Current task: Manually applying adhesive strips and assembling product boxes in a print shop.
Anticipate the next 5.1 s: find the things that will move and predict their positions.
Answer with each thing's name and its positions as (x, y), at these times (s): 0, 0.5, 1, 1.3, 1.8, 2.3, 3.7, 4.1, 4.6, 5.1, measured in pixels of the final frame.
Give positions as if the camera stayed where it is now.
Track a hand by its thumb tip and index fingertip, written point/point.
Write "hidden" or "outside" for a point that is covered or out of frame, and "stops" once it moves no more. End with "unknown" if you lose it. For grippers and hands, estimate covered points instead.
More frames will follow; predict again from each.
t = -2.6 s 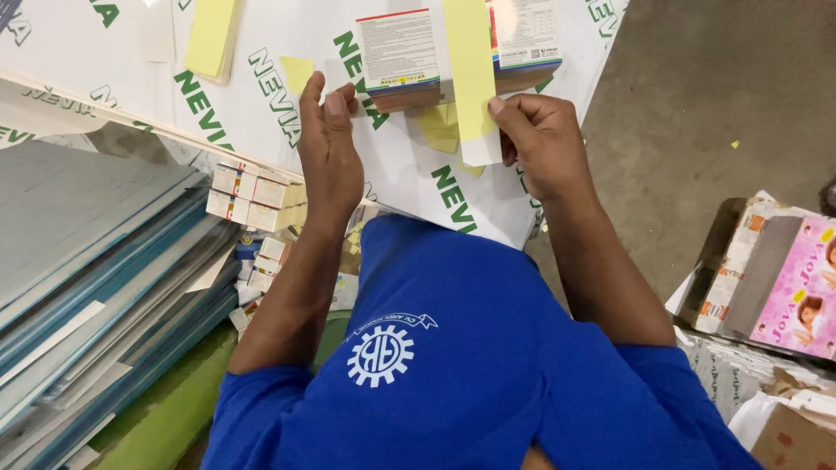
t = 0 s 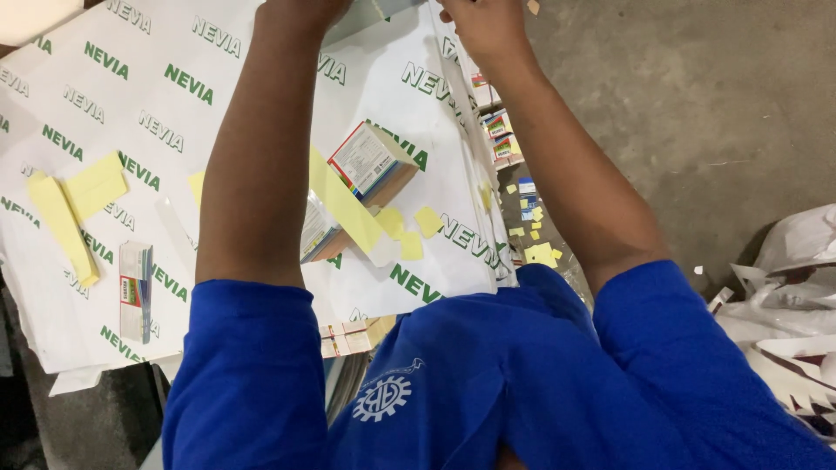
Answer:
stack of printed Sidatan labels: hidden hidden hidden outside (339, 125) (341, 153) (340, 143) stops

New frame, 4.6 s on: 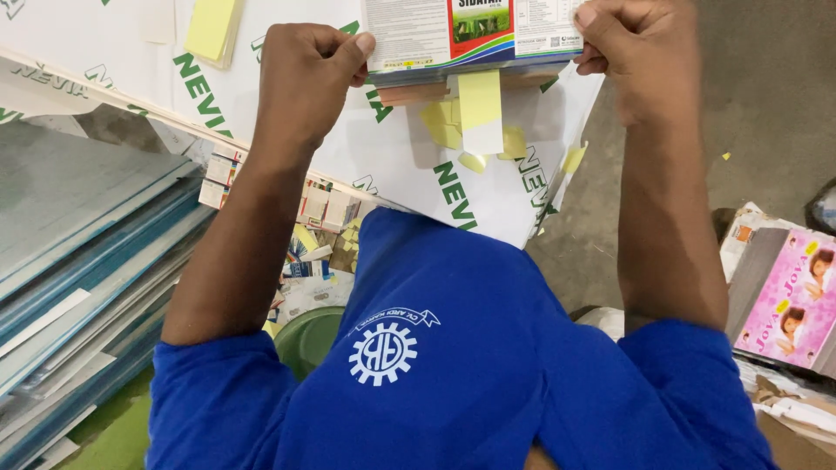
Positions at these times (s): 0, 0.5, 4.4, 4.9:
yellow-backed adhesive paper strip: (479, 104) (479, 104) hidden outside
left hand: (367, 35)/(364, 60) (368, 39)/(361, 64) (440, 89)/(437, 54) (434, 82)/(431, 53)

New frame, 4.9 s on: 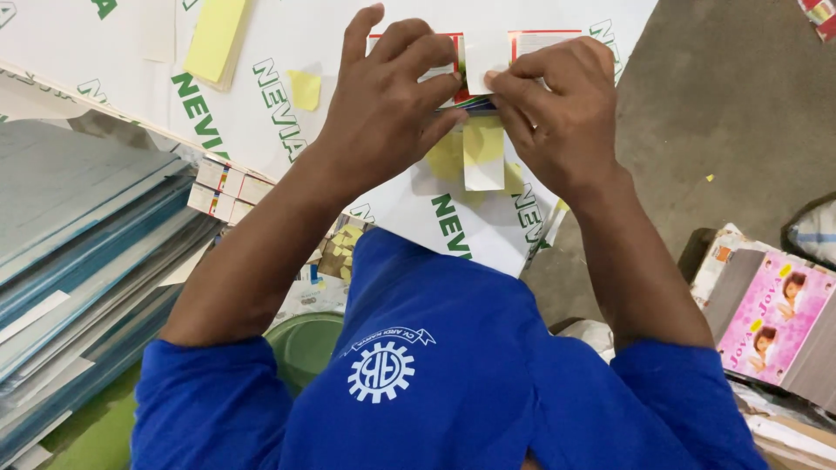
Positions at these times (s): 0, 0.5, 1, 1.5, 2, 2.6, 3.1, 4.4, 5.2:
yellow-backed adhesive paper strip: (485, 63) (485, 66) (486, 65) (487, 71) (483, 78) (480, 77) (480, 89) (495, 68) (495, 68)
yellow-backed adhesive paper strip: hidden hidden hidden hidden hidden hidden hidden outside (521, 63)
left hand: (450, 120)/(448, 93) (452, 114)/(447, 91) (456, 116)/(462, 84) (450, 117)/(460, 86) (440, 116)/(453, 92) (448, 117)/(459, 47) (453, 114)/(441, 67) (197, 11)/(217, 27) (492, 163)/(495, 155)
right hand: (502, 94)/(497, 86) (497, 93)/(494, 91) (523, 113)/(498, 95) (481, 171)/(496, 168) (488, 54)/(503, 46) (486, 43)/(497, 44) (468, 42)/(501, 4) (535, 194)/(543, 182) (506, 172)/(527, 145)

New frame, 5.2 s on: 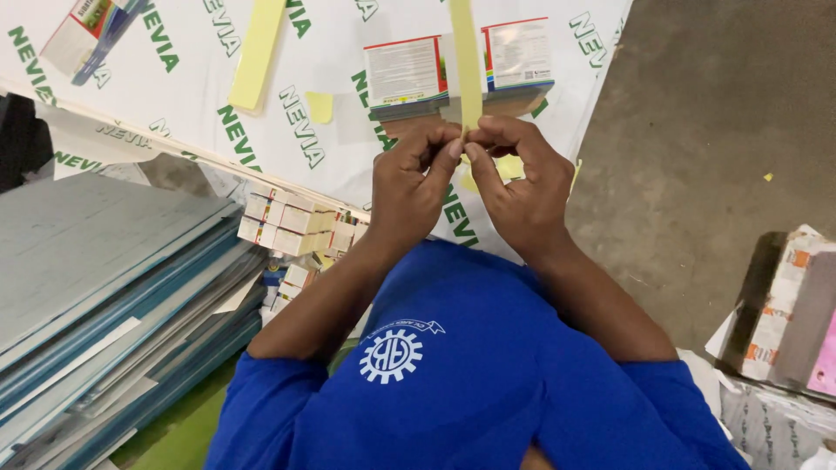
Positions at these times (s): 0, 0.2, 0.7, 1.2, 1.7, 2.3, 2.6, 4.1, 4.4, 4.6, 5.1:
yellow-backed adhesive paper strip: (465, 52) (450, 61) (480, 68) (489, 69) (494, 72) (488, 73) (464, 74) (466, 38) (466, 38) (466, 38) (470, 45)
left hand: (458, 142)/(461, 136) (457, 147)/(460, 138) (463, 152)/(465, 139) (469, 156)/(469, 141) (462, 149)/(466, 136) (464, 147)/(461, 138) (458, 150)/(456, 147) (399, 112)/(421, 146) (384, 120)/(411, 157) (414, 125)/(429, 150) (465, 113)/(469, 123)
right hand: (470, 148)/(483, 120) (472, 146)/(486, 120) (478, 144)/(502, 112) (482, 142)/(506, 117) (480, 152)/(510, 121) (475, 142)/(500, 117) (491, 140)/(488, 119) (683, 20)/(677, 28) unknown

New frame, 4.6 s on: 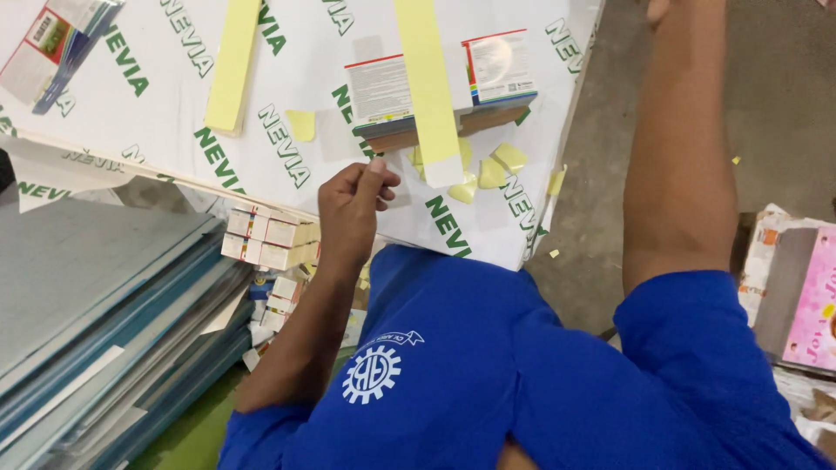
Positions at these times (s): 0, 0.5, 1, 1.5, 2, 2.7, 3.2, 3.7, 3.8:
yellow-backed adhesive paper strip: (426, 76) (427, 85) (434, 147) stops
stack of printed Sidatan labels: hidden hidden (669, 17) (457, 69) (449, 85) (450, 78) (441, 69) stops
left hand: (376, 160)/(394, 182) (428, 147)/(433, 156) (370, 151)/(369, 149) (356, 88)/(352, 61) (361, 113)/(339, 67) (351, 114)/(331, 75) (330, 103)/(332, 95) (337, 101)/(340, 112) (337, 102)/(341, 115)

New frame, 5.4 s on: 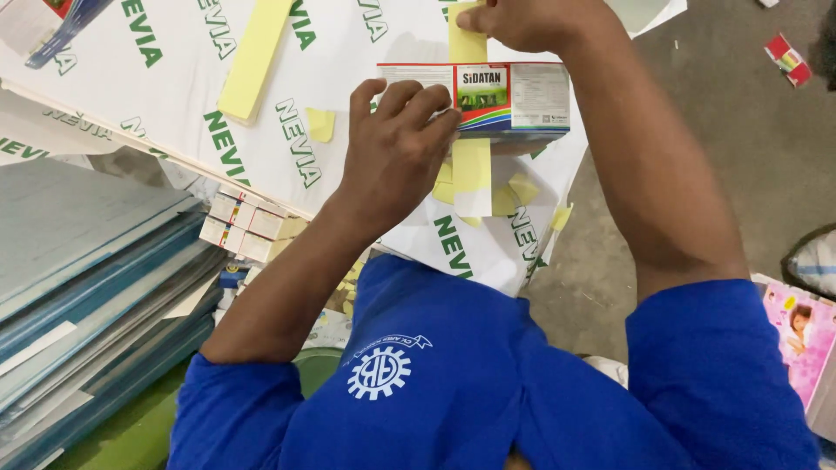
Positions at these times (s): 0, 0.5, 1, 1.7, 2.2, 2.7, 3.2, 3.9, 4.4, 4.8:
yellow-backed adhesive paper strip: (470, 154) (457, 81) (458, 80) (457, 85) (454, 103) (456, 100) (459, 103) (453, 92) stops
stack of printed Sidatan labels: (478, 98) (456, 92) (459, 88) (459, 85) (450, 93) (454, 95) (455, 95) (451, 88) stops
yellow-backed adhesive paper strip: hidden hidden hidden hidden hidden hidden hidden (233, 45) (244, 50) (254, 49)
left hand: (452, 136)/(456, 116) (449, 133)/(446, 114) (443, 128)/(442, 114) (434, 112)/(440, 95) (414, 109)/(428, 104) (421, 116)/(424, 79) (424, 117)/(421, 67) (231, 101)/(198, 97) (246, 104)/(213, 108) (222, 97)/(211, 101)
right hand: (464, 19)/(480, 17) (474, 102)/(470, 93) (471, 102)/(467, 101) (460, 211)/(470, 174) (463, 67)/(479, 62) (460, 62)/(475, 66) (462, 69)/(491, 28) (526, 122)/(551, 97) (503, 181)/(514, 168) (486, 190)/(497, 176)

